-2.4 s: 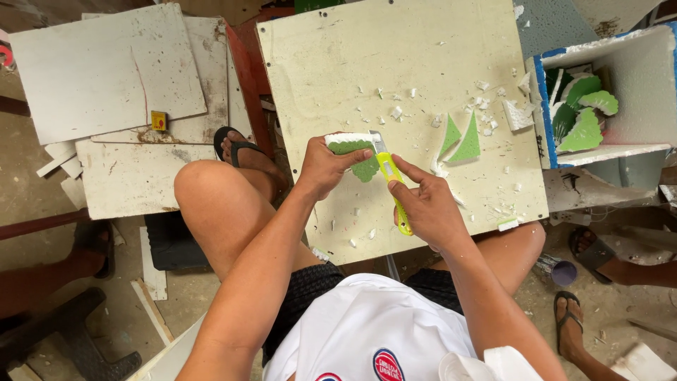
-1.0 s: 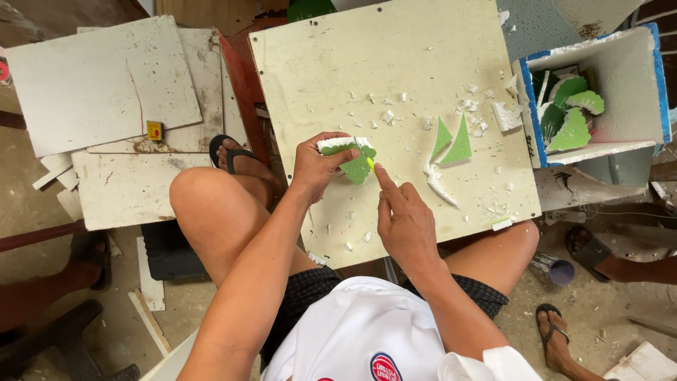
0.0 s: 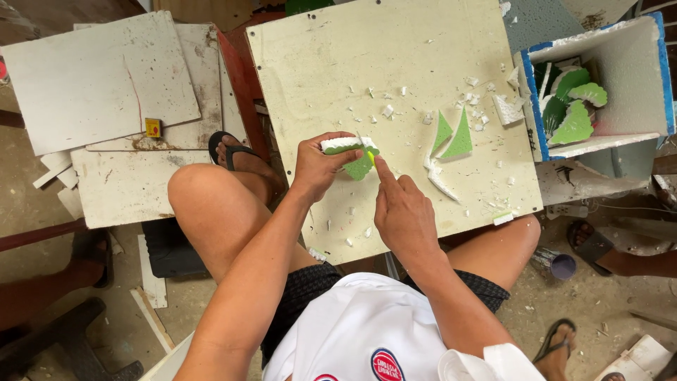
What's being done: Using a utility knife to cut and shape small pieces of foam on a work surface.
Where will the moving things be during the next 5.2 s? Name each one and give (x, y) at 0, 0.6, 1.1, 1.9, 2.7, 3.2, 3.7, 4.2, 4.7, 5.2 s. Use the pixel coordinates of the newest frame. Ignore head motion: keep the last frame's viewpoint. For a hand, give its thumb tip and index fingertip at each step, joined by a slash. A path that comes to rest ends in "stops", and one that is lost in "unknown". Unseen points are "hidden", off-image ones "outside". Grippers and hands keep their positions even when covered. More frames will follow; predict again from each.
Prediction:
green scalloped foam leaf: (354, 156) (351, 155) (356, 157) (361, 140) (356, 135) (356, 138) (356, 139) (356, 143) (356, 148) (357, 151)
yellow utility knife: (376, 167) (377, 164) (392, 154) (428, 168) (384, 172) stops
left hand: (367, 155)/(354, 137) (367, 154)/(354, 137) (364, 144)/(351, 130) (350, 134)/(338, 126) (354, 140)/(343, 127) (358, 142)/(347, 127) (361, 146)/(350, 131) (365, 150)/(355, 133) (361, 150)/(349, 135) (362, 152)/(350, 137)
right hand: (386, 188)/(378, 160) (384, 183)/(385, 159) (398, 175)/(400, 151) (432, 168)/(427, 163) (386, 172)/(384, 146) stops

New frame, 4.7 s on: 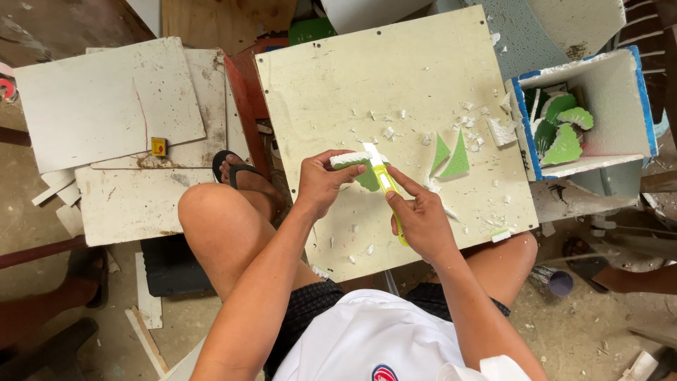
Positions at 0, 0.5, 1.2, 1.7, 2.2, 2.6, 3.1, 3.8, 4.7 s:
yellow utility knife: (387, 190) (386, 191) (378, 189) (378, 187) (377, 186) (377, 185) (377, 185) (411, 177) (388, 191)
right hand: (391, 195)/(388, 169) (389, 195)/(386, 171) (387, 208)/(376, 183) (388, 208)/(377, 183) (387, 205)/(376, 179) (386, 203)/(377, 177) (385, 200)/(378, 174) (415, 186)/(414, 170) (392, 193)/(387, 170)

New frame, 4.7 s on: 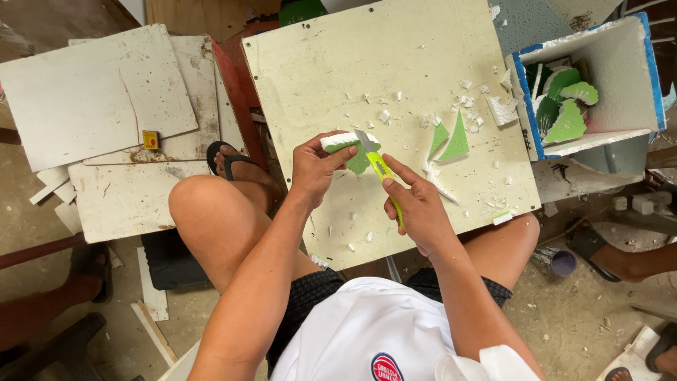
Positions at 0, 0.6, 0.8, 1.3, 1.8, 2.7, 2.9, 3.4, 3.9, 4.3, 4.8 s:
left hand: (359, 149)/(346, 134) (362, 152)/(348, 136) (362, 151)/(349, 137) (363, 153)/(350, 142) (364, 155)/(351, 145) (362, 157)/(351, 148) (361, 159)/(350, 150) (361, 162)/(352, 153) (364, 163)/(353, 155) (360, 158)/(350, 151) (365, 156)/(353, 143)
right hand: (387, 179)/(382, 154) (382, 183)/(381, 158) (381, 182)/(380, 158) (381, 181)/(379, 157) (383, 182)/(383, 155) (394, 198)/(386, 166) (386, 202)/(373, 172) (388, 204)/(373, 172) (387, 198)/(373, 167) (394, 190)/(392, 158) (397, 187)/(397, 159)

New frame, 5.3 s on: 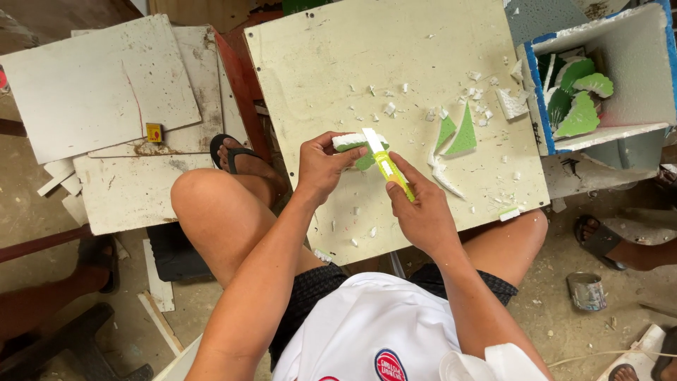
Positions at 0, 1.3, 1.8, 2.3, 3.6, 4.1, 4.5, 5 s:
green scalloped foam leaf: (361, 147) (378, 154) (382, 165) (392, 148) (359, 139) stops
yellow utility knife: (390, 169) (434, 150) (411, 147) (430, 138) (376, 175) (377, 174) (377, 168) (377, 165)
left hand: (369, 152)/(356, 139) (377, 146)/(360, 120) (379, 155)/(378, 134) (352, 137)/(351, 132) (360, 148)/(350, 126) stops
right hand: (394, 186)/(394, 158) (424, 157)/(428, 150) (400, 168)/(410, 150) (413, 154)/(424, 144) (384, 183)/(380, 156) (384, 182)/(380, 155) (383, 177)/(378, 150) (382, 175)/(376, 146)

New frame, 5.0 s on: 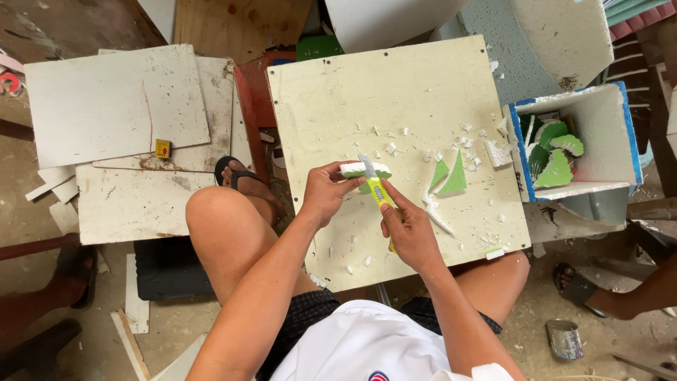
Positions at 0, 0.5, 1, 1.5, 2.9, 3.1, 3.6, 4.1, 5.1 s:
yellow utility knife: (381, 198) (393, 201) (377, 205) (376, 204) (384, 209) (384, 209) (384, 210) (384, 204) (406, 198)
right hand: (385, 207)/(381, 181) (394, 219)/(394, 186) (381, 224)/(375, 195) (381, 221)/(376, 193) (388, 213)/(387, 189) (388, 214)/(387, 190) (387, 216)/(386, 192) (388, 214)/(386, 188) (408, 217)/(413, 191)

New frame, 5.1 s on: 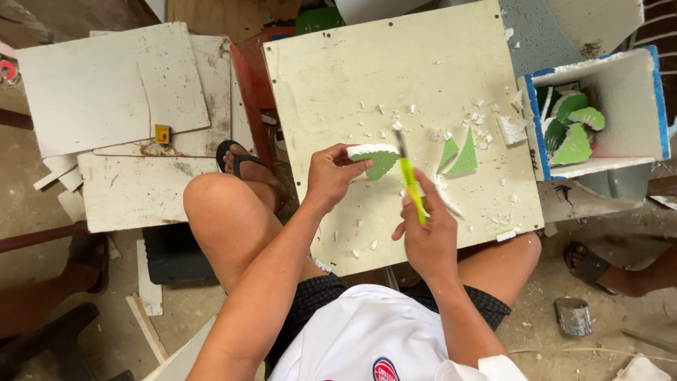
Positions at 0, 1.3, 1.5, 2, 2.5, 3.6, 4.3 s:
green scalloped foam leaf: (376, 160) (379, 160) (379, 160) (379, 161) (379, 163) (365, 141) (368, 144)
yellow utility knife: (411, 181) (381, 183) (382, 182) (382, 179) (427, 190) (427, 177) (372, 178)
left hand: (373, 165)/(363, 151) (372, 168)/(364, 158) (373, 167)/(365, 157) (374, 168)/(366, 158) (373, 160)/(361, 151) (349, 142)/(335, 130) (356, 147)/(350, 129)
right hand: (413, 201)/(419, 173) (390, 205)/(384, 180) (391, 203)/(383, 178) (391, 200)/(384, 176) (435, 190)/(429, 174) (436, 178)/(429, 168) (378, 185)/(377, 158)

